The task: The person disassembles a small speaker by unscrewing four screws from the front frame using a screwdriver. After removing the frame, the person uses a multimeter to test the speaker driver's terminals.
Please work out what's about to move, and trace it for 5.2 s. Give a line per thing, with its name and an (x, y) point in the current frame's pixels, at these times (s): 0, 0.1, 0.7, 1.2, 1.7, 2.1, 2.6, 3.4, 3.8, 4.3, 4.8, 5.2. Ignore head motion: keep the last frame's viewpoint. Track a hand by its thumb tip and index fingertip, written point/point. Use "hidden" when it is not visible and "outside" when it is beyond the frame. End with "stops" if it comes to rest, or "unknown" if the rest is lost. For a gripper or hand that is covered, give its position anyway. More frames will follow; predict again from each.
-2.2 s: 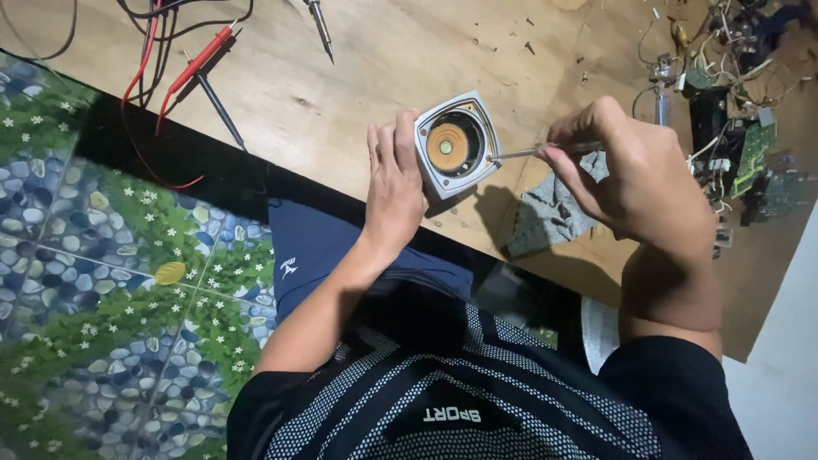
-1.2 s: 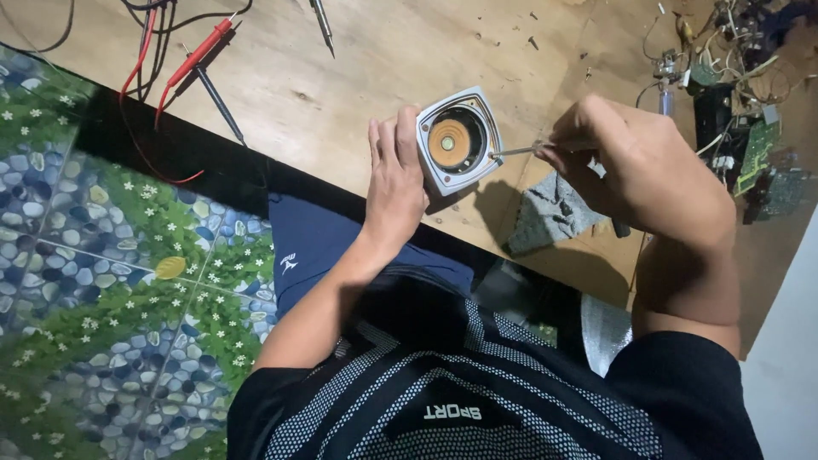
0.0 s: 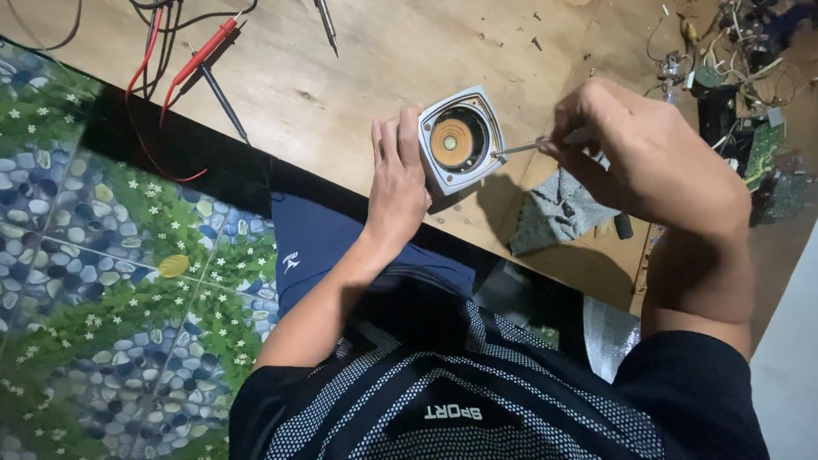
right hand: (554, 151)/(565, 128) (565, 157)/(558, 137) (554, 141)/(572, 122) (562, 158)/(556, 129) (552, 132)/(584, 115) (562, 153)/(567, 131) (545, 149)/(565, 116) (574, 161)/(568, 126) (562, 165)/(566, 138) (556, 138)/(583, 106) (556, 160)/(557, 124) (561, 129)/(596, 86)

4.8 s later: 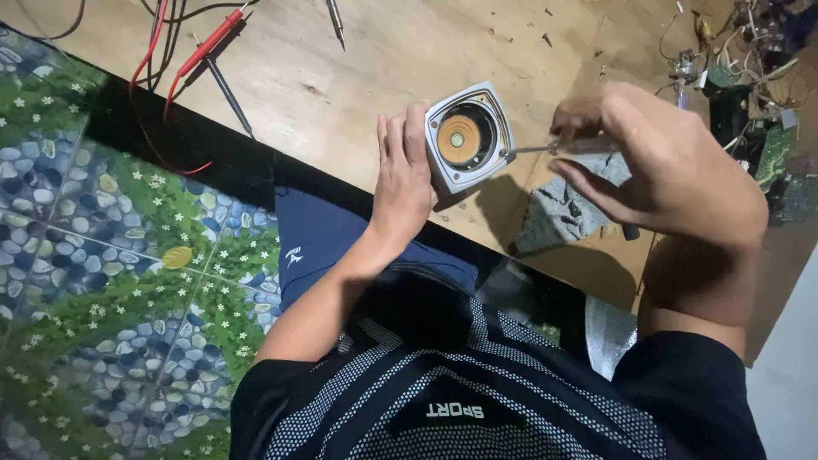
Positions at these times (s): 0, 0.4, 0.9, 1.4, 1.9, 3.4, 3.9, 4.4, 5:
clear-handled screwdriver: (565, 147) (570, 129) hidden hidden hidden (546, 112) (476, 107) (474, 101) (474, 97)
small dark screw: (505, 152) (496, 163) (490, 157) (501, 154) (554, 40) (541, 50) hidden hidden hidden
left hand: (450, 179)/(420, 106) (452, 176)/(419, 106) (455, 168)/(423, 97) (458, 174)/(423, 103) (456, 178)/(419, 109) (482, 174)/(411, 93) (475, 191)/(420, 96) (474, 193)/(419, 98) (470, 190)/(429, 86)
right hand: (561, 156)/(563, 119) (567, 125)/(604, 81) (504, 154)/(510, 143) (519, 148)/(515, 134) (563, 42)/(567, 42) (546, 99)/(551, 71) (489, 95)/(515, 66) (481, 88)/(503, 55) (488, 75)/(512, 43)

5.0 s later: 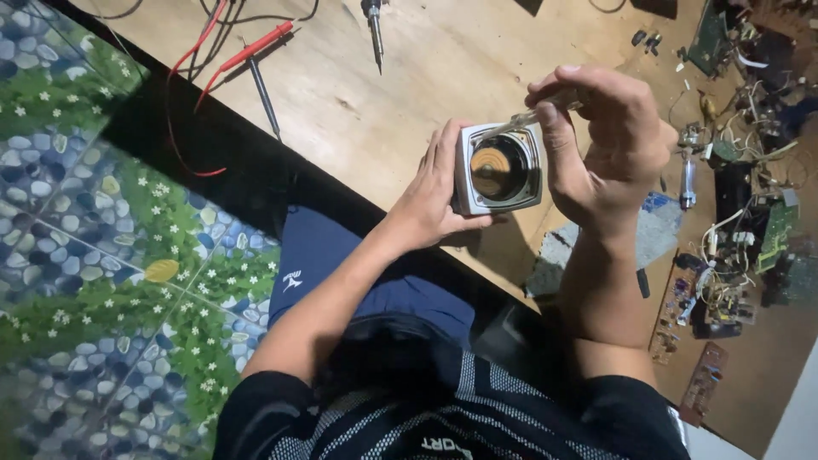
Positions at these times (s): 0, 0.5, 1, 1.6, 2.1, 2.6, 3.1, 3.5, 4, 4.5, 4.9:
small silver cube speaker: (498, 169) (497, 163) (498, 161) (497, 157) (499, 158) (498, 160) (500, 160) (499, 159) (500, 153) stops
clear-handled screwdriver: (523, 120) (529, 117) (529, 110) (531, 108) (528, 104) (528, 112) (531, 110) (527, 106) (539, 91) (542, 95) (550, 91)
small dark screw: (472, 139) (472, 139) (472, 137) (472, 132) (473, 134) (472, 133) (474, 134) (473, 130) (477, 123) (480, 124) (483, 120)
left hand: (491, 224)/(463, 119) (497, 214)/(455, 110) (498, 211)/(462, 109) (504, 210)/(458, 104) (499, 211)/(461, 104) (505, 212)/(470, 107) (504, 215)/(472, 106) (504, 210)/(472, 101) (496, 204)/(467, 95) (506, 207)/(474, 91) (500, 208)/(478, 92)
right hand: (537, 103)/(569, 70) (524, 100)/(558, 68) (536, 79)/(569, 58) (545, 84)/(562, 51) (527, 69)/(568, 11) (527, 102)/(547, 89) (542, 129)/(530, 95) (540, 121)/(529, 79) (529, 99)/(553, 72) (539, 122)/(550, 68) (546, 99)/(553, 62)

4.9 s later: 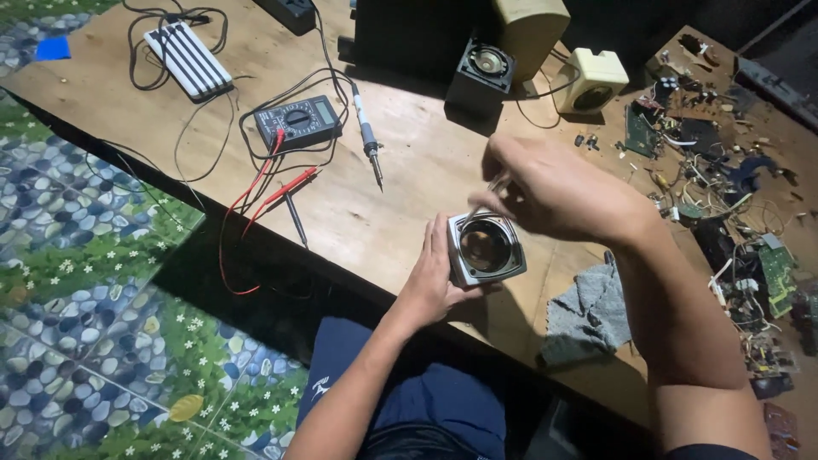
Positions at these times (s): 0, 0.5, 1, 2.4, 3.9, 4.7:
clear-handled screwdriver: (493, 190) (497, 188) (502, 187) (490, 193) (489, 190) (486, 208)
left hand: (494, 296)/(453, 212) (497, 295)/(455, 211) (493, 294)/(450, 214) (489, 298)/(445, 219) (485, 292)/(437, 214) (484, 296)/(437, 217)
right hand: (492, 195)/(490, 174) (497, 196)/(483, 172) (497, 188)/(494, 171) (490, 199)/(486, 177) (485, 201)/(487, 171) (487, 201)/(472, 190)

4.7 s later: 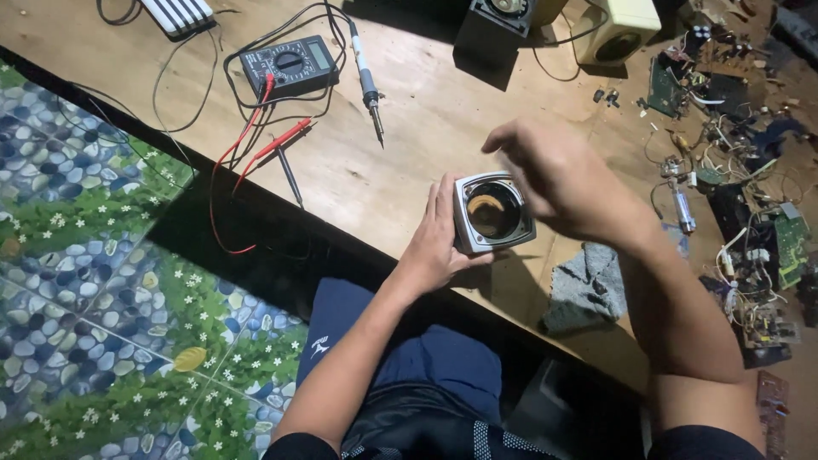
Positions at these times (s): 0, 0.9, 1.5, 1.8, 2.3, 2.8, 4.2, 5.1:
small dark screw: hidden (512, 160) (553, 157) (555, 157) (551, 159) (551, 159) (546, 158) (543, 160)
left hand: (496, 258)/(451, 172) (505, 266)/(459, 181) (506, 267)/(455, 182) (504, 266)/(457, 182) (505, 267)/(456, 181) (505, 267)/(457, 181) (504, 270)/(455, 184) (504, 272)/(457, 188)
right hand: (511, 158)/(495, 145) (503, 166)/(505, 150) (556, 162)/(550, 156) (556, 162)/(552, 157) (551, 173)/(552, 171) (555, 169)/(554, 167) (550, 165)/(548, 152) (549, 166)/(548, 157)

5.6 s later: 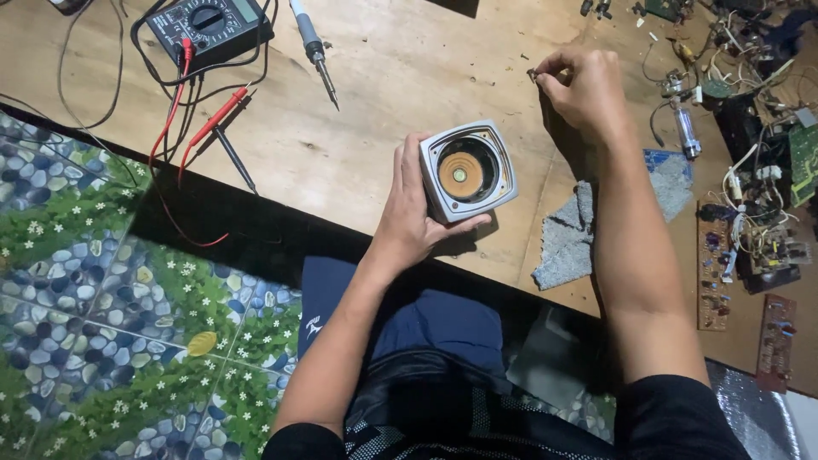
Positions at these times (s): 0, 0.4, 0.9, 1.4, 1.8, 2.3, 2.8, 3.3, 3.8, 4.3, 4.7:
small silver cube speaker: (468, 171) (468, 172) (467, 171) (466, 170) (465, 170) (465, 171) (465, 166) (454, 161) stops
clear-handled screwdriver: hidden hidden hidden (520, 202) (527, 188) (537, 170) (597, 86) (490, 147) (471, 158) (469, 161) (474, 166)
left hand: (492, 220)/(433, 130) (491, 221)/(430, 130) (491, 220)/(427, 127) (489, 218)/(423, 128) (491, 220)/(426, 128) (491, 223)/(430, 129) (492, 216)/(420, 124) (482, 208)/(409, 127) (483, 210)/(401, 129) stops
right hand: (547, 80)/(542, 71) (544, 73)/(541, 69) (568, 43)/(564, 33) (545, 108)/(537, 89) (525, 212)/(520, 177) (541, 183)/(529, 154) (583, 85)/outside (479, 150)/(500, 84) (473, 153)/(488, 92) (476, 152)/(495, 95) (481, 154)/(509, 96)

